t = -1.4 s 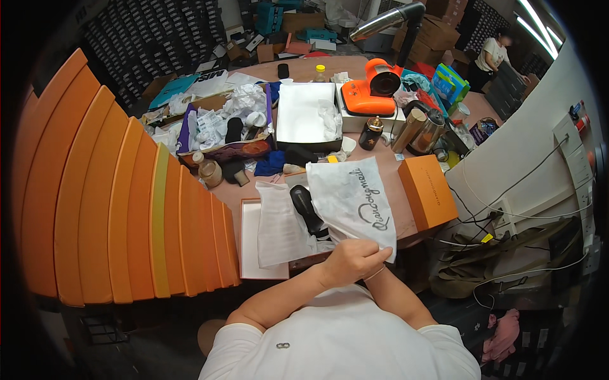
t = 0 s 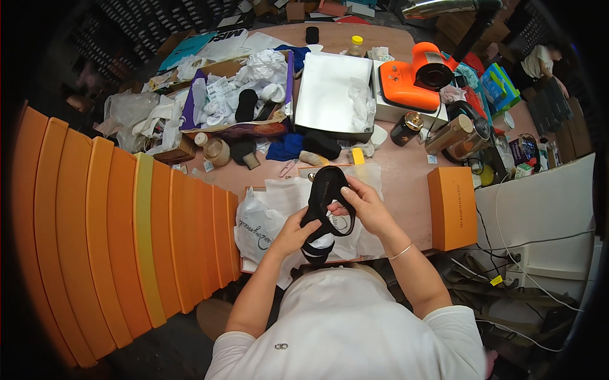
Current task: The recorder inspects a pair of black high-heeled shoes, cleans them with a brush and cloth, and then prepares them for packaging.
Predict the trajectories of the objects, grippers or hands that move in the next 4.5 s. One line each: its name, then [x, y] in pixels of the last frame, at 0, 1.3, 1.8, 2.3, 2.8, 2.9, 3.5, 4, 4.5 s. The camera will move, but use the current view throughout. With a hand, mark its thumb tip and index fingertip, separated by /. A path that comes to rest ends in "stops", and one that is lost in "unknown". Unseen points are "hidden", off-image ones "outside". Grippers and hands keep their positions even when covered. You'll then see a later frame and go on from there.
black high-heeled sandal: [326, 209] [403, 228] [342, 233] [316, 223] [353, 230] [360, 237] hidden hidden hidden
white dust bag with script logo: [257, 226] [257, 226] [257, 226] [257, 226] [257, 226] [257, 226] [257, 226] [262, 241] [242, 248]
white dust bag with script logo: hidden [316, 144] [285, 161] [265, 175] [338, 181] [354, 193] [403, 207] [408, 203] [408, 203]
left hand: [320, 223]/[322, 211] [314, 184]/[303, 186] [265, 203]/[268, 190] [278, 226]/[290, 196] [308, 244]/[329, 227] [329, 251]/[352, 236] [390, 271]/[414, 259] [302, 268]/[302, 260] [245, 268]/[254, 255]
right hand: [342, 195]/[338, 177] [417, 254]/[381, 241] [347, 235]/[332, 221] [313, 224]/[303, 194] [354, 201]/[343, 200] [364, 202]/[354, 199] [392, 210]/[394, 201] [336, 259]/[329, 233] [266, 294]/[258, 294]

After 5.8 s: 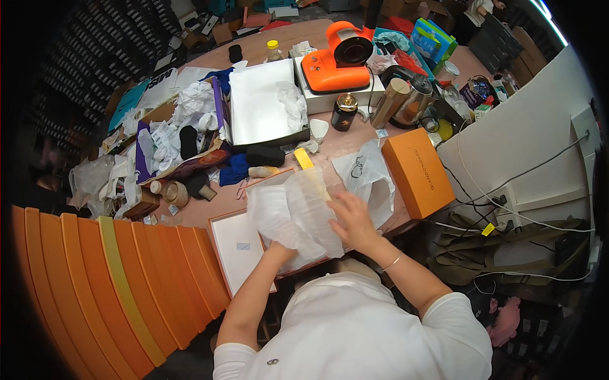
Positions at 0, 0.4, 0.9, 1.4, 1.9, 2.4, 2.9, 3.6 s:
white dust bag with script logo: [369, 182] [367, 185] [316, 186] [280, 203] [289, 217] [285, 222] hidden hidden
white foam wrapping sheet: [300, 211] [280, 223] [319, 244] [319, 244] [319, 244] [319, 244] hidden hidden
orange shoebox base: [290, 220] [290, 220] [290, 220] [290, 220] [290, 220] [290, 220] [289, 235] [284, 231]
orange shoebox lid: [240, 252] [240, 252] [240, 252] [240, 252] [240, 252] [238, 242] [293, 224] [278, 219]
left hand: [300, 241]/[301, 232] [290, 237]/[290, 223] [297, 215]/[309, 210] [257, 212]/[241, 197] [287, 226]/[277, 218] [265, 277]/[259, 271] [276, 244]/[261, 235] [257, 241]/[269, 236]
right hand: [333, 226]/[329, 200] [393, 187]/[391, 176] [304, 263]/[281, 262] [312, 242]/[309, 230] [344, 226]/[347, 208] [324, 224]/[324, 200] [320, 222]/[322, 220] [311, 215]/[309, 213]

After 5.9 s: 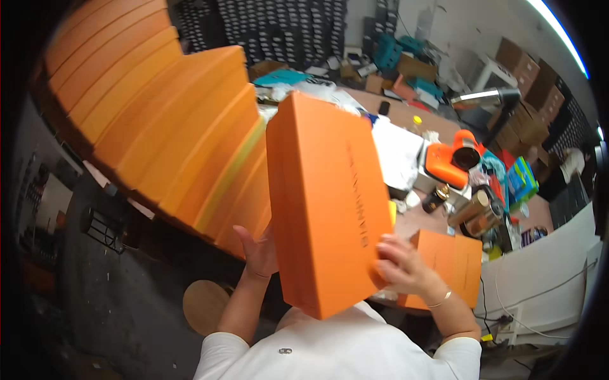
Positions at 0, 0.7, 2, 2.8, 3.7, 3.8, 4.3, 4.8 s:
orange shoebox base: [295, 209] [354, 235] stops
orange shoebox lid: [341, 201] [341, 225] [302, 221] stops
black pointed pump with gold strap: hidden hidden [382, 216] [331, 209] [341, 220] [341, 223] [311, 205] [308, 211]
plain translucent white shoe bag: hidden [363, 236] [352, 233] [289, 211] stops
plain translucent white shoe bag: hidden hidden hidden [347, 218] [344, 232] [343, 235] [341, 242] [335, 232]
white paper stuffing wad: hidden hidden hidden [326, 223] [338, 226] [340, 225] [305, 207] [298, 208]
left hand: [239, 229]/[289, 210] [297, 223]/[292, 219] [330, 253]/[328, 247] [310, 218]/[338, 223] [335, 232]/[343, 234] [342, 241]/[343, 238] [299, 218]/[285, 206] [342, 223]/[335, 216]
right hand: [374, 273]/[374, 261] [332, 252]/[328, 253] [372, 238]/[372, 223] [343, 262]/[351, 245] [339, 235]/[344, 219] [343, 228]/[351, 211] [339, 258]/[346, 253] [341, 257]/[342, 249]

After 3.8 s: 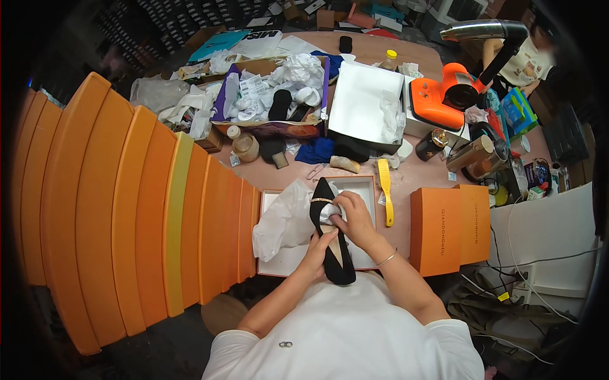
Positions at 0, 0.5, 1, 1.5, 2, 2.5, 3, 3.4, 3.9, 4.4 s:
black pointed pump with gold strap: [331, 230] [287, 213] [279, 215] stops
black pointed pump with gold strap: hidden [336, 225] [328, 221] [310, 223] [308, 221] [319, 230] [362, 240] [394, 204] [332, 228] [350, 238]
plain translucent white shoe bag: [336, 217] [336, 224] [325, 222] [311, 221] [311, 219] [325, 230] [323, 205] [372, 217] stops
white paper stuffing wad: [329, 213] [283, 197] [276, 201] stops
white paper stuffing wad: hidden hidden hidden hidden hidden hidden [383, 249] [396, 223] [339, 246] [347, 230]
left hand: [336, 232]/[337, 224] [281, 215]/[260, 204] [332, 209]/[321, 196] [252, 209]/[272, 194] [266, 203]/[281, 196] [279, 199]/[290, 192] [262, 178]/[274, 168] [360, 228]/[367, 223] [329, 225]/[328, 221] [351, 240]/[345, 227]
right hand: [334, 215]/[338, 194] [338, 241]/[344, 231] [340, 243]/[339, 231] [382, 215]/[360, 224] [372, 226]/[370, 221] [346, 285]/[343, 268] [373, 261]/[371, 237] [390, 250]/[401, 225] [339, 269]/[344, 251] [352, 237]/[353, 228]

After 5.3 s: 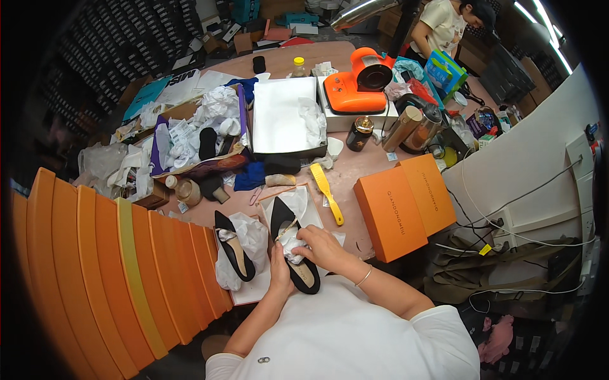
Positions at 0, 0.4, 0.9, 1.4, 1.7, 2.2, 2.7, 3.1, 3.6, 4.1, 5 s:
black pointed pump with gold strap: [292, 246] [295, 249] [296, 247] [284, 240] [280, 244] [282, 238] [287, 223] [276, 237] [265, 243] [263, 261] [262, 240]
white paper stuffing wad: [292, 246] [290, 238] [291, 230] [281, 230] [276, 231] [276, 221] hidden hidden hidden [259, 239] hidden
yellow shoe brush: [326, 194] [326, 194] [326, 194] [326, 194] [326, 194] [323, 185] [285, 235] [308, 166] [280, 185] [289, 198] [271, 282]
left hand: [273, 242]/[284, 237] [285, 245]/[288, 243] [296, 254]/[287, 242] [274, 234]/[265, 221] [264, 232]/[268, 227] [278, 241]/[289, 226] [302, 241]/[275, 211] [288, 246]/[264, 217] [276, 247]/[259, 224] [255, 264]/[277, 259] [259, 242]/[280, 221]
right hand: [292, 249]/[297, 236] [301, 244]/[302, 237] [285, 238]/[289, 204] [284, 235]/[280, 207] [278, 230]/[277, 213] [327, 204]/[329, 183] [317, 214]/[304, 200] [311, 216]/[295, 203] [308, 186]/[296, 170] [311, 218]/[305, 199] [306, 282]/[283, 276]

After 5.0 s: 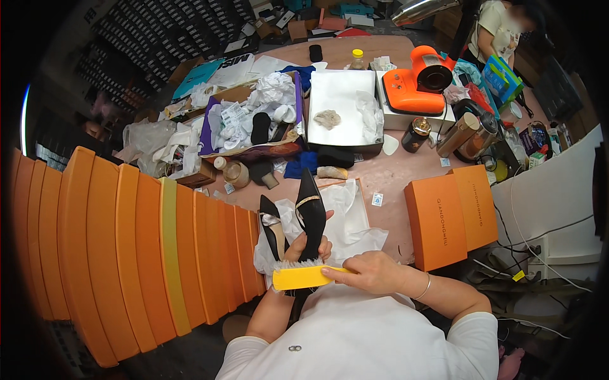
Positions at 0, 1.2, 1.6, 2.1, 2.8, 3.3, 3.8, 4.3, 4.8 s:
black pointed pump with gold strap: [309, 233] [301, 226] [307, 236] [328, 241] [310, 246] [306, 241] [295, 269] [288, 266] [310, 262]
yellow shoe brush: [310, 275] [363, 184] [388, 199] [384, 208] stops
small grey-brown cleaning block: [270, 180] [270, 180] [270, 180] [270, 180] [270, 180] [270, 180] [270, 180] [288, 192] [324, 252]
left hand: [306, 235]/[330, 215] [305, 214]/[329, 204] [306, 237]/[342, 230] [316, 251]/[293, 216] [305, 231]/[271, 209] [297, 212]/[275, 192] [278, 236]/[278, 224] [264, 236]/[269, 226] [293, 228]/[289, 215]
right hand: [345, 281]/[325, 272] [375, 209]/[373, 194] [392, 217]/[393, 207] [334, 255]/[337, 215] [318, 276]/[326, 229] [307, 269]/[319, 219] [294, 203]/[296, 194] [295, 195]/[293, 189] [323, 261]/[327, 254]

